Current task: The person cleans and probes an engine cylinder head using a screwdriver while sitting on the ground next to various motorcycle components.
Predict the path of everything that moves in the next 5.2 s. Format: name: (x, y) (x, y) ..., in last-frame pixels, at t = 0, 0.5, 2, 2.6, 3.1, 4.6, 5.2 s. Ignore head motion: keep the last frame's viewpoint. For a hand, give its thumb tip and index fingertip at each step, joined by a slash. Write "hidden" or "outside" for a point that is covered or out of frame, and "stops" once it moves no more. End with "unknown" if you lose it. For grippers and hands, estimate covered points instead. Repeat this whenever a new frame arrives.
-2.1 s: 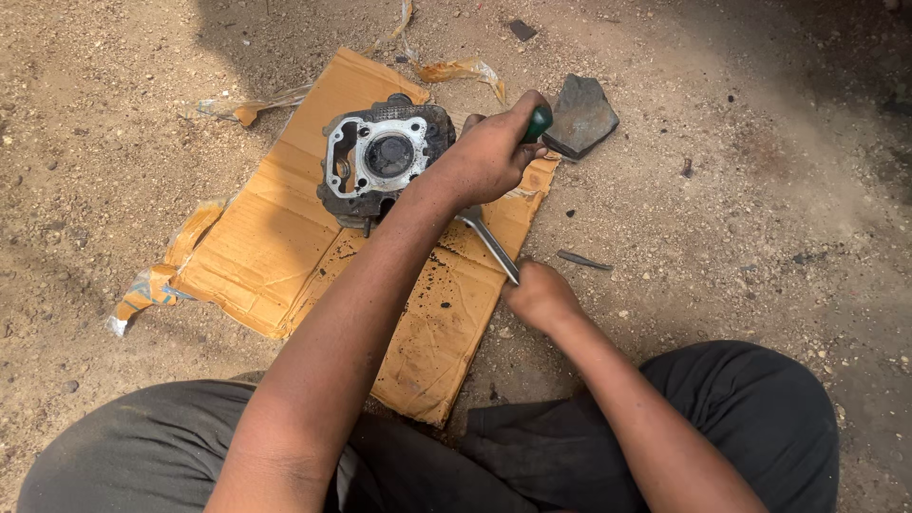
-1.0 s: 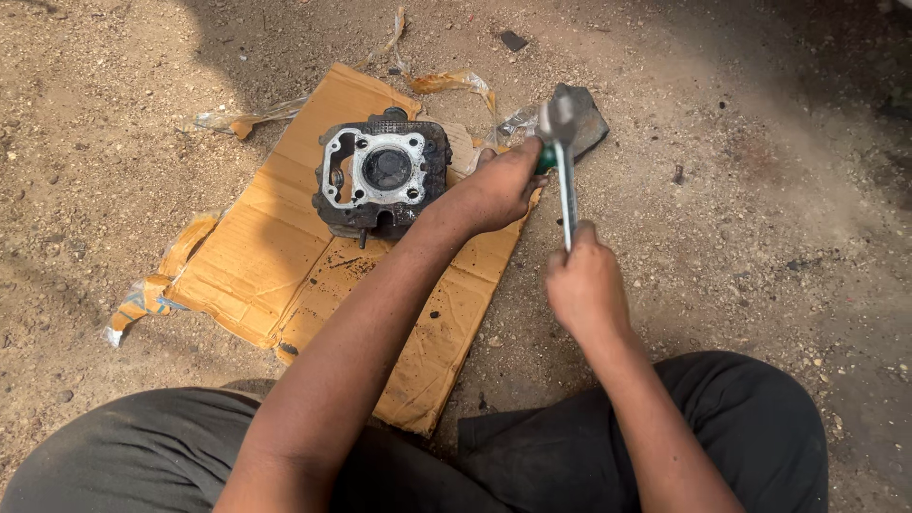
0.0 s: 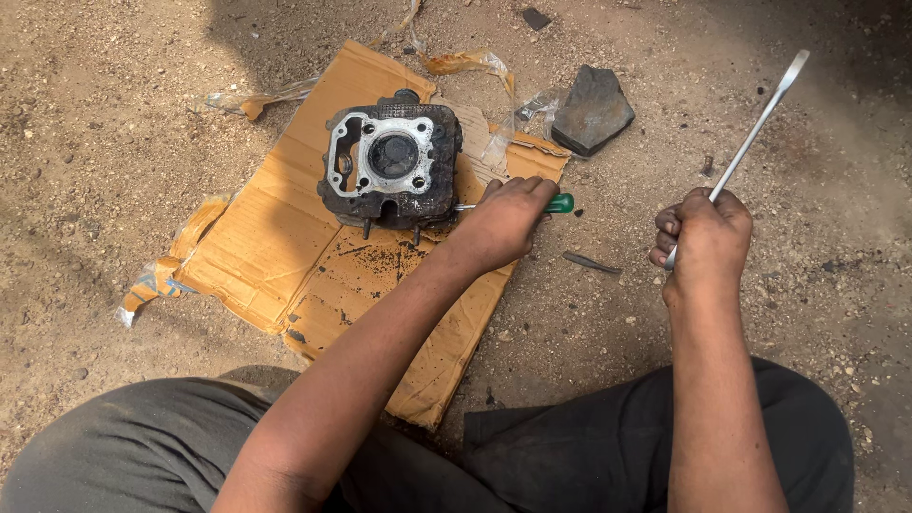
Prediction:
engine cylinder head: (389, 162) (389, 162) (414, 131) (412, 148) (425, 147) (406, 164) (384, 194)
green-handled screwdriver: (520, 205) (502, 148) (247, 240) stops
silver open-ended wrench: (741, 154) (584, 181) hidden hidden (479, 212) stops
left hand: (527, 220)/(546, 202) (505, 152)/(507, 143) (399, 137)/(345, 91) (379, 147)/(338, 103) (429, 182)/(395, 112) (366, 128)/(335, 146) (331, 147)/(354, 199)
right hand: (685, 197)/(690, 203) (578, 215)/(589, 210) (450, 191)/(451, 175) (442, 209)/(451, 196) (525, 142)/(533, 130) (539, 135)/(495, 129) (476, 159)/(462, 145)

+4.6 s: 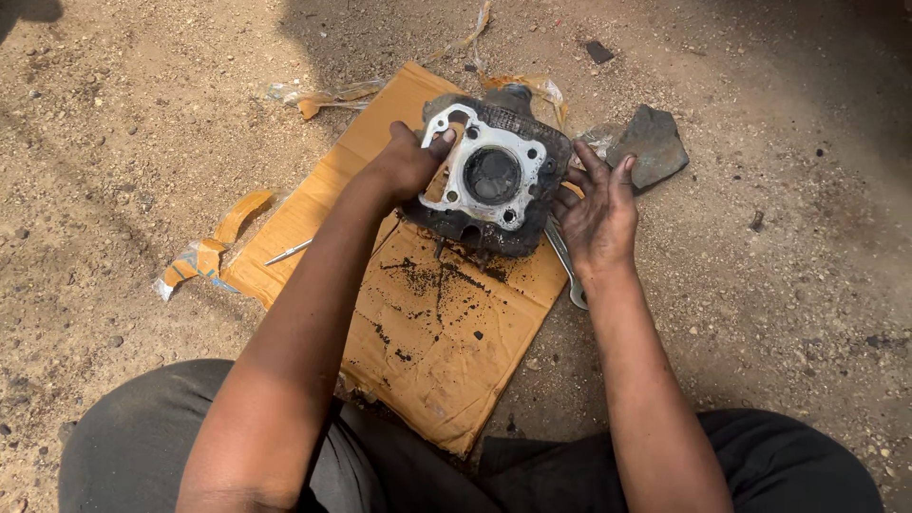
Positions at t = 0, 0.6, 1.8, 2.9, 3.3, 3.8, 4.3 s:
engine cylinder head: (484, 174) (453, 200) (461, 200) (485, 191) (431, 212) (445, 202) (454, 207)
left hand: (449, 134)/(412, 146) (406, 147)/(419, 200) (353, 192)/(348, 183) (432, 135)/(422, 184) (354, 181)/(383, 180) (365, 201)/(386, 201) (348, 250)/(335, 217)
right hand: (630, 165)/(576, 150) (559, 179)/(538, 161) (556, 253)/(587, 235) (560, 174)/(525, 202) (479, 220)/(473, 233) (516, 179)/(526, 174) (541, 236)/(570, 216)

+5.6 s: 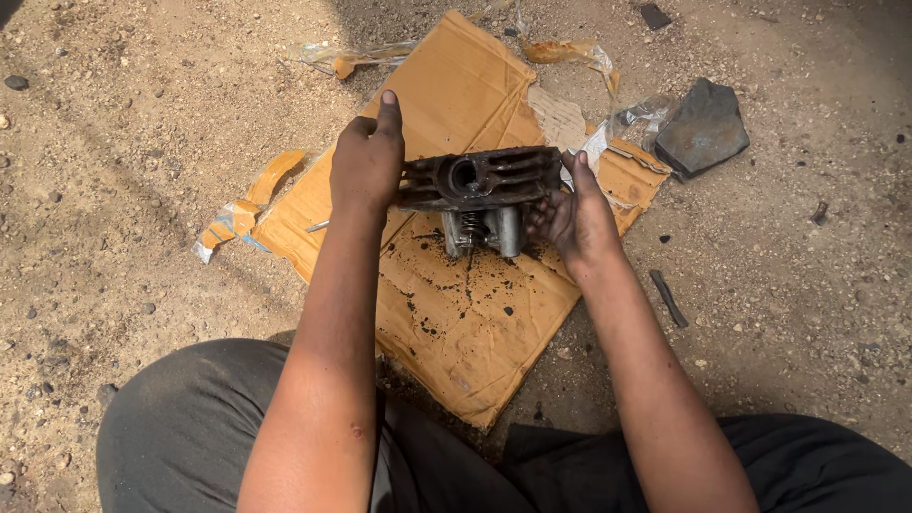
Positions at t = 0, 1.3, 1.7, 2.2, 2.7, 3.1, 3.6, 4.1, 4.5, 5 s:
engine cylinder head: (479, 194) (473, 209) stops
green-handled screwdriver: (322, 225) (322, 225) (322, 225) (387, 216) (249, 142) hidden hidden (367, 491) (418, 468) outside
silver open-ended wrench: (609, 231) (609, 231) (609, 231) (609, 231) (609, 231) (609, 231) (609, 231) (615, 255) (605, 254) (740, 283)
left hand: (390, 102)/(390, 139) (377, 122)/(381, 134) (312, 174)/(290, 170) (367, 219)/(363, 177) (279, 138)/(246, 128) (379, 142)/(341, 120) (433, 207)/(407, 189) (443, 250)/(431, 226) (464, 245)/(432, 228) (488, 262)/(477, 234)
right hand: (578, 159)/(554, 159) (555, 224)/(572, 178) (543, 226)/(570, 165) (585, 186)/(604, 151) (627, 174)/(637, 149) (611, 173)/(619, 156) (595, 244)/(618, 236) (597, 277)/(632, 256) (579, 283)/(615, 257) (667, 227)/(688, 233)

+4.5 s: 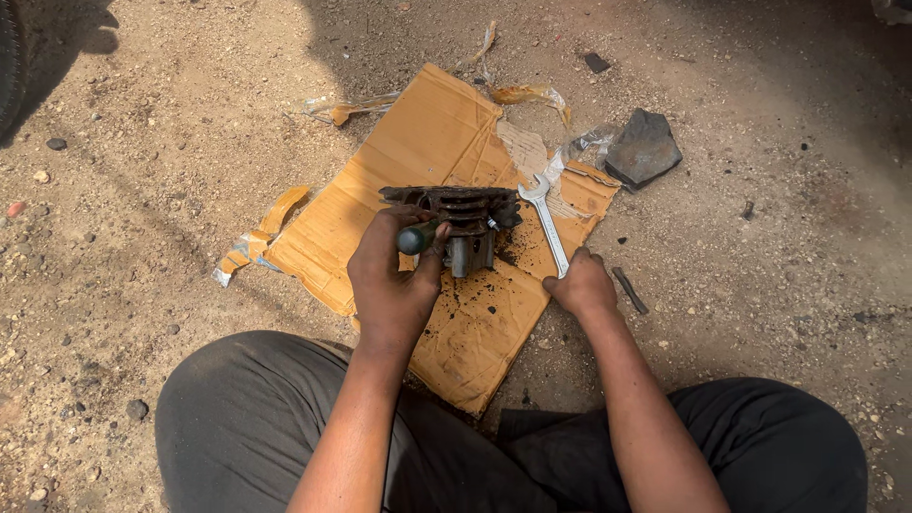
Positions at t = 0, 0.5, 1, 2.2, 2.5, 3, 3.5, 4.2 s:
green-handled screwdriver: (418, 237) (455, 294) (424, 420) (418, 356) (422, 340) (433, 355) (331, 387) (443, 389)
silver open-ended wrench: (554, 242) (579, 173) (542, 250) (479, 280) (486, 287) (482, 262) (644, 209) (465, 281)
left hand: (444, 230)/(420, 217) (462, 241)/(452, 217) (451, 244)/(428, 232) (449, 231)/(435, 217) (454, 231)/(438, 210) (457, 242)/(439, 226) (401, 229)/(384, 225) (450, 261)/(440, 239)
right hand: (549, 285)/(577, 262) (594, 215)/(612, 221) (561, 259)/(590, 269) (519, 292)/(554, 284) (525, 298)/(556, 287) (515, 270)/(553, 270) (607, 231)/(616, 281) (498, 299)/(538, 292)

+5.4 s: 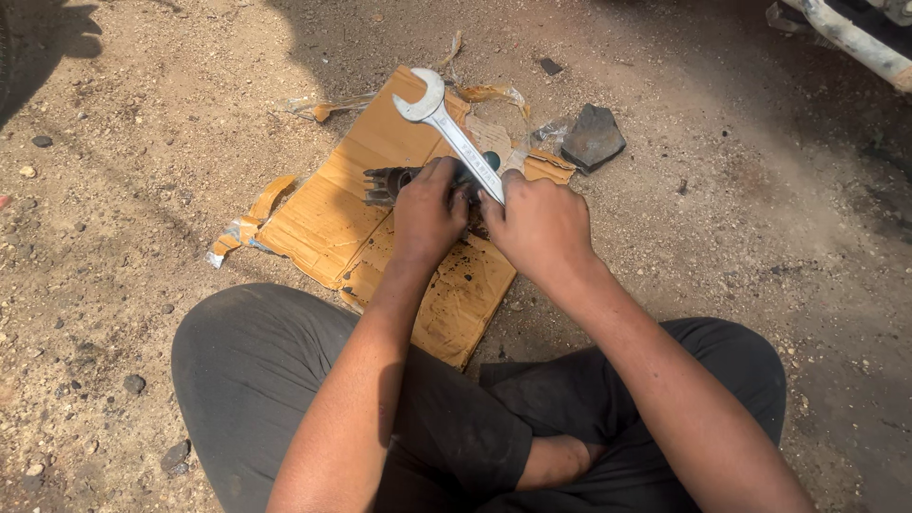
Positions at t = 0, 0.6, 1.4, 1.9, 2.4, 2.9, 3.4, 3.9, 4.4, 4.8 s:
green-handled screwdriver: (476, 171) (374, 178) hidden hidden hidden hidden hidden hidden hidden hidden
silver open-ended wrench: (466, 150) (559, 128) (415, 116) (407, 117) (391, 117) (383, 116) (372, 120) (376, 120) (421, 103) (442, 100)
left hand: (460, 195)/(455, 174) (394, 168)/(385, 169) (245, 120)/(240, 120) (379, 97)/(367, 77) (394, 100)/(385, 73) (424, 106)/(420, 75) (424, 111)/(423, 76) (411, 117)/(414, 80) unknown
right hand: (486, 195)/(512, 200) (548, 173)/(559, 205) (420, 153)/(436, 134) (417, 155)/(430, 143) (405, 162)/(423, 141) (399, 163)/(414, 149) (392, 167)/(407, 152) (397, 169)/(413, 156) (423, 146)/(440, 139) (443, 143)/(446, 131)

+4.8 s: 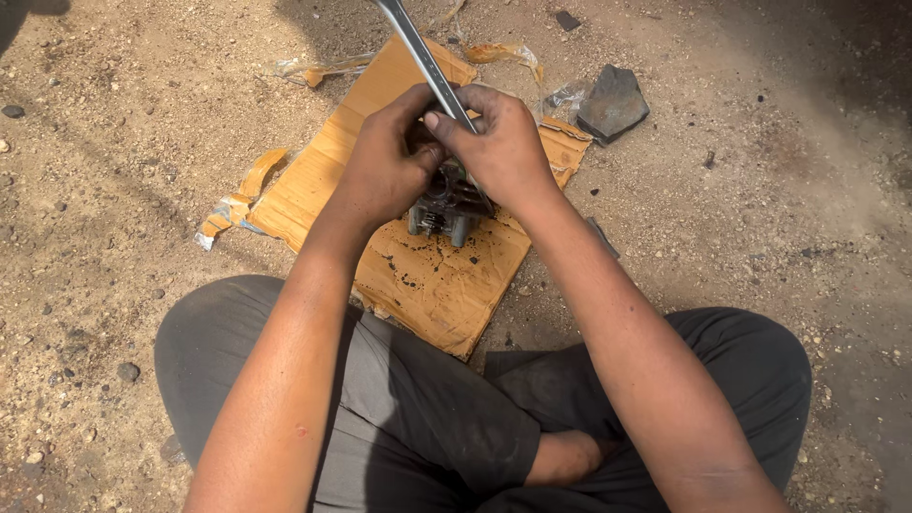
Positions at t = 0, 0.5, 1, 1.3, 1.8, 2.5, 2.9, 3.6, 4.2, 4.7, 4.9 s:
engine cylinder head: (446, 200) (446, 200) (432, 207) (436, 193) (453, 98) (432, 97) (430, 106) (469, 118) (479, 125) stops
green-handled screwdriver: hidden (400, 159) (394, 169) (391, 173) (387, 179) (376, 186) (373, 179) (417, 130) (340, 144) (415, 58) (443, 70)
silver open-ended wrench: (428, 68) (536, 110) (513, 200) (529, 179) (536, 111) (526, 122) (518, 131) (478, 199) (528, 208) (606, 149) (598, 147)
left hand: (443, 153)/(457, 95) (379, 126)/(383, 108) (402, 191)/(373, 200) (397, 194)/(385, 198) (405, 139)/(393, 111) (401, 156)/(376, 125) (396, 139)/(377, 117) (437, 117)/(450, 79) (377, 127)/(372, 116) (381, 34)/(376, 15) (413, 37)/(405, 18)
right hand: (431, 120)/(434, 106) (524, 168)/(527, 166) (502, 205)/(511, 206) (510, 196)/(514, 207) (510, 157)/(519, 134) (503, 159)/(514, 148) (497, 175)/(503, 159) (451, 233)/(460, 214) (501, 250)/(502, 244) (582, 166)/(574, 170) (572, 161)/(568, 164)

